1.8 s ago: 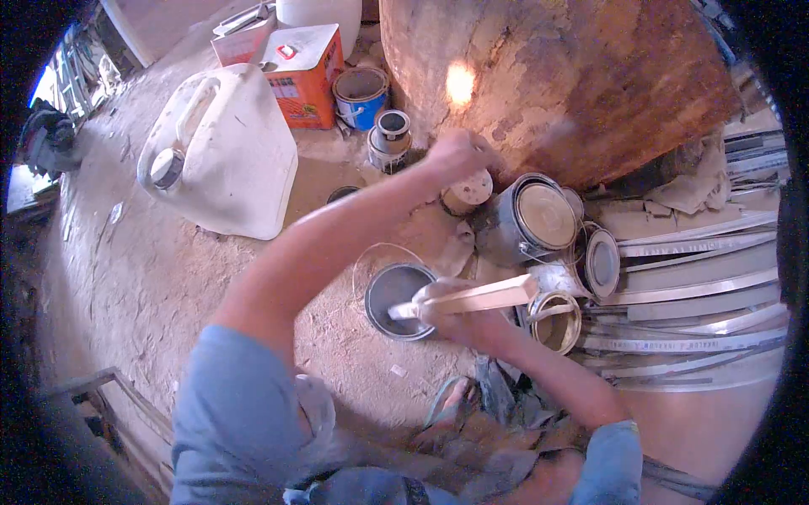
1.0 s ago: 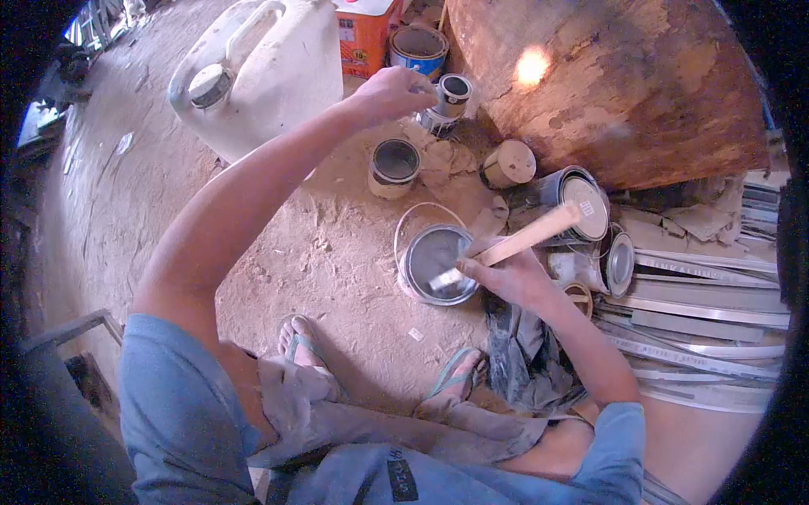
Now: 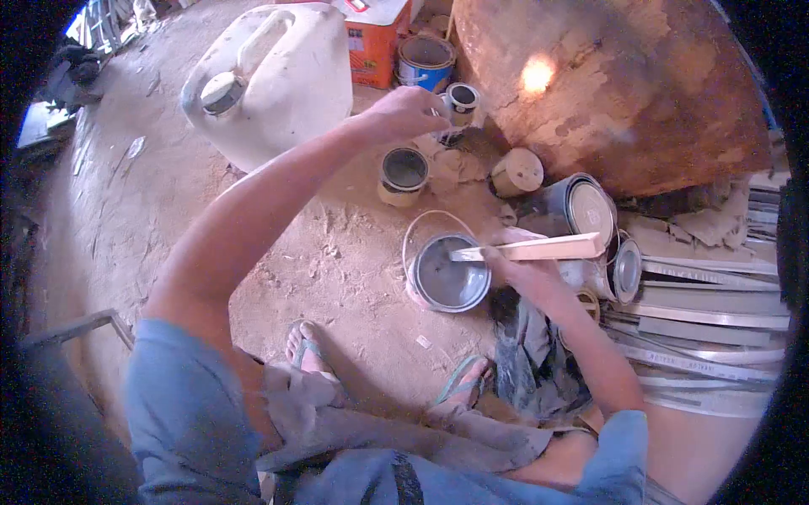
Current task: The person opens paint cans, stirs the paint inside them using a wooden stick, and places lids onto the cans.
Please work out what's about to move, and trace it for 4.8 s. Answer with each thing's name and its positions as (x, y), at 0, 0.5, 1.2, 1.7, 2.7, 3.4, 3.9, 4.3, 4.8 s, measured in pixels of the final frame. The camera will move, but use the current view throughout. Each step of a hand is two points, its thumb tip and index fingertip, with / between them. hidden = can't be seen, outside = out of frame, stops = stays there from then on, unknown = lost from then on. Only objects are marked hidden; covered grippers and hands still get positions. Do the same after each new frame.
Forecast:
left hand: (446, 126)/(442, 117) (441, 115)/(439, 108) (428, 128)/(427, 118) (436, 132)/(434, 124) (431, 143)/(425, 129) (447, 142)/(435, 132) (432, 139)/(432, 130) (434, 141)/(433, 134) (441, 143)/(428, 134)
right hand: (482, 253)/(486, 254) (490, 261)/(496, 261) (481, 261)/(489, 254) (503, 266)/(509, 259) (485, 269)/(490, 272) (488, 271)/(494, 266) (484, 274)/(492, 274) (485, 269)/(496, 270) (481, 273)/(486, 273)

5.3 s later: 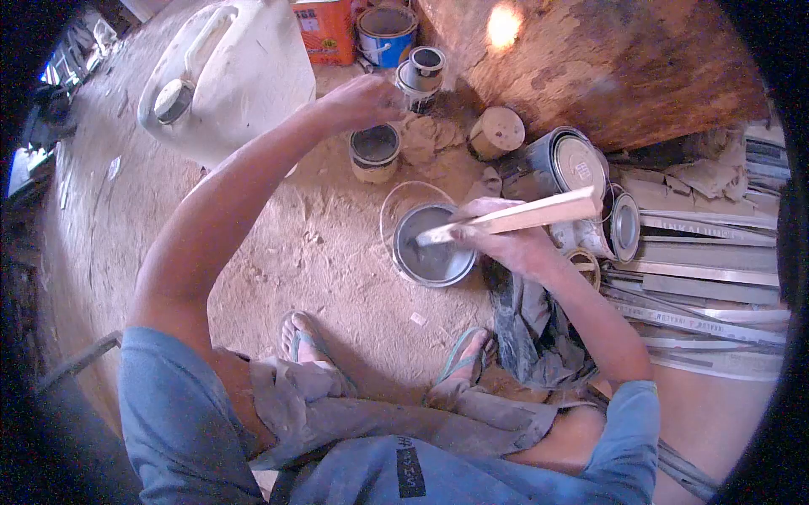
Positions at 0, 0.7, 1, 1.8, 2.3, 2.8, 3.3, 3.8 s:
wooden stirring stick: (502, 221) (504, 215) (508, 224) (504, 217) (513, 214) (515, 208) (515, 202) (500, 209)
right hand: (461, 231)/(464, 233) (466, 241)/(480, 238) (463, 229)/(477, 229) (457, 239)/(460, 237) (467, 227)/(470, 225) (473, 222)/(481, 224) (476, 229)/(487, 230) (465, 237)/(474, 237)

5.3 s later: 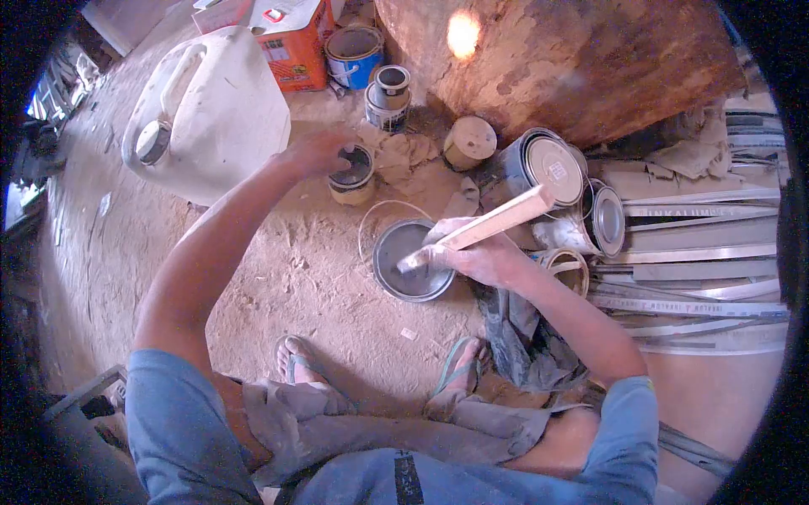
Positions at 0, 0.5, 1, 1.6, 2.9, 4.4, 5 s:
wooden stirring stick: (473, 232) (473, 227) (488, 217) (491, 205) (461, 235) (364, 89) (356, 90)
large open can of grey paint with red label: (412, 260) (412, 260) (412, 260) (412, 260) (403, 255) (389, 199) (390, 202)
left hand: (348, 163)/(354, 141) (326, 181)/(322, 175) (348, 177)/(341, 159) (356, 204)/(360, 204) (369, 296)/(377, 288) (371, 239)/(402, 241) (369, 238)/(406, 243)
right hand: (431, 254)/(433, 257) (429, 252)/(436, 251) (446, 236)/(449, 237) (457, 228)/(465, 229) (406, 267)/(417, 254) (340, 139)/(357, 145) (334, 131)/(354, 138)

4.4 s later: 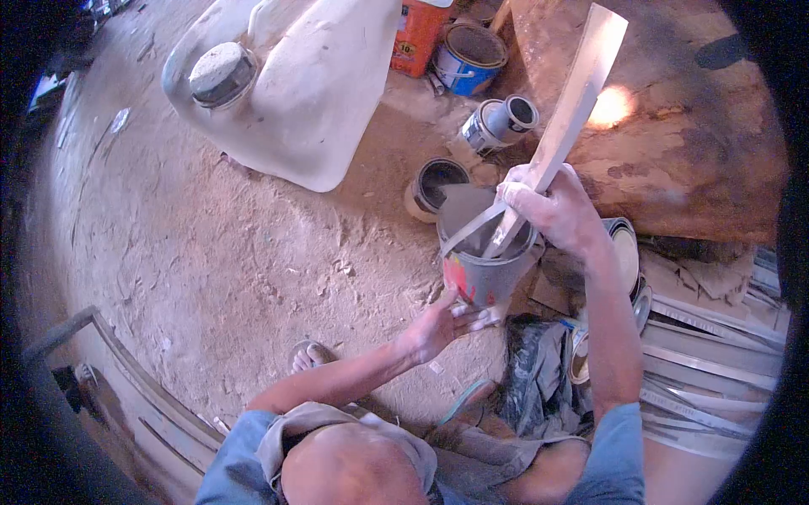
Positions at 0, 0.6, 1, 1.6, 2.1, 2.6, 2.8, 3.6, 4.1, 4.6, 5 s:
wooden stirring stick: (552, 149) (539, 142) (532, 141) (528, 138) (522, 135) (516, 133) (515, 133) (541, 145) (593, 309) (563, 341) (605, 273)
large open can of grey paint with red label: (485, 246) (486, 250) (486, 249) (487, 249) (486, 247) (486, 247) (486, 247) (486, 251) (479, 272) (466, 290) (470, 288)
left hand: (457, 284)/(478, 289) (455, 282)/(484, 294) (459, 284)/(486, 293) (458, 284)/(484, 292) (459, 283)/(486, 294) (460, 283)/(485, 290) (460, 283)/(486, 292) (453, 282)/(477, 294) (433, 287)/(448, 289) (421, 294)/(422, 285) (411, 291)/(414, 283)
right hand: (506, 192)/(511, 200) (501, 178)/(507, 188) (496, 171)/(504, 180) (495, 165)/(507, 180) (492, 159)/(501, 175) (489, 154)/(503, 166) (488, 151)/(501, 163) (505, 174)/(510, 182) (531, 303)/(527, 293) (501, 334)/(502, 302) (573, 269)/(566, 277)

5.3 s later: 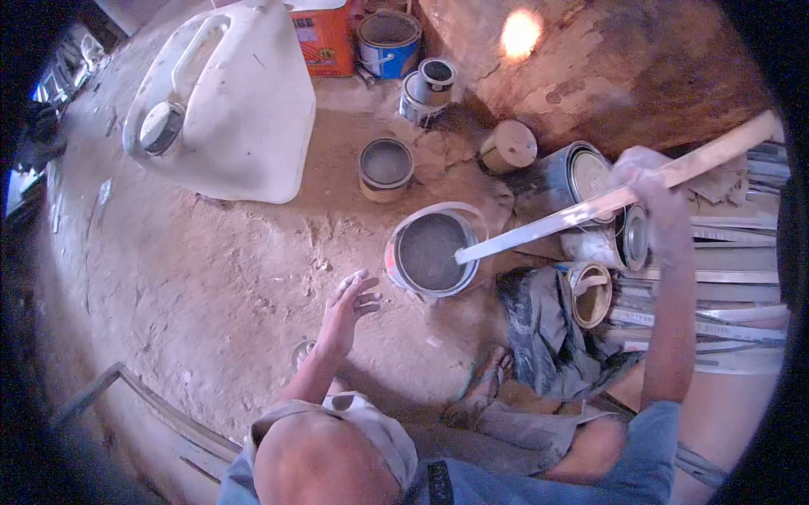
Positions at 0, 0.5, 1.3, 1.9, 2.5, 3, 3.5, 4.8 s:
wooden stirring stick: (607, 202) (466, 103) (401, 97) (423, 83) (423, 114) (471, 109) stops
left hand: (356, 279)/(367, 272) (281, 275)/(299, 254) (455, 434)/(476, 389) (468, 444)/(497, 394) (469, 461)/(506, 411) (466, 471)/(507, 427) (499, 477)/(543, 428) (515, 432)/(543, 380)
right hand: (632, 168)/(622, 182) (428, 123)/(439, 126) (401, 134)/(403, 131) (413, 111)/(417, 110) (414, 116)/(419, 110) (453, 186)/(469, 189) (443, 338)/(436, 327) (620, 206)/(618, 202)

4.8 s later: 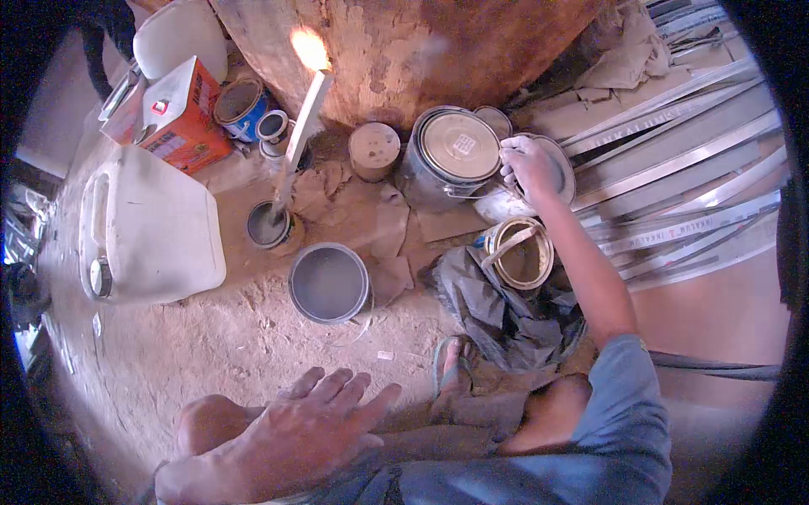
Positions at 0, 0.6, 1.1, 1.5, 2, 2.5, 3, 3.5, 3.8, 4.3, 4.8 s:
wooden stirring stick: (298, 143) (298, 143) (298, 143) (283, 147) (252, 191) (263, 170) (243, 181) (241, 177) (231, 186) stops
left hand: (374, 443)/(387, 390) (370, 443)/(383, 389) (361, 452)/(374, 400) (353, 456)/(369, 411) (331, 486)/(348, 448) (347, 486)/(365, 458) (338, 494)/(350, 462) (335, 495)/(348, 460) (337, 500)/(343, 460) (340, 491)/(347, 450) (336, 490)/(343, 448)
right hand: (502, 151)/(501, 148) (495, 149)/(497, 143) (451, 129)/(451, 117) (265, 166)/(272, 153) (239, 217)/(245, 197) (253, 198)/(257, 184) (246, 214)/(246, 196) (247, 209)/(247, 192) (237, 213)/(237, 197) (232, 212)/(228, 194) (232, 211)/(232, 192)

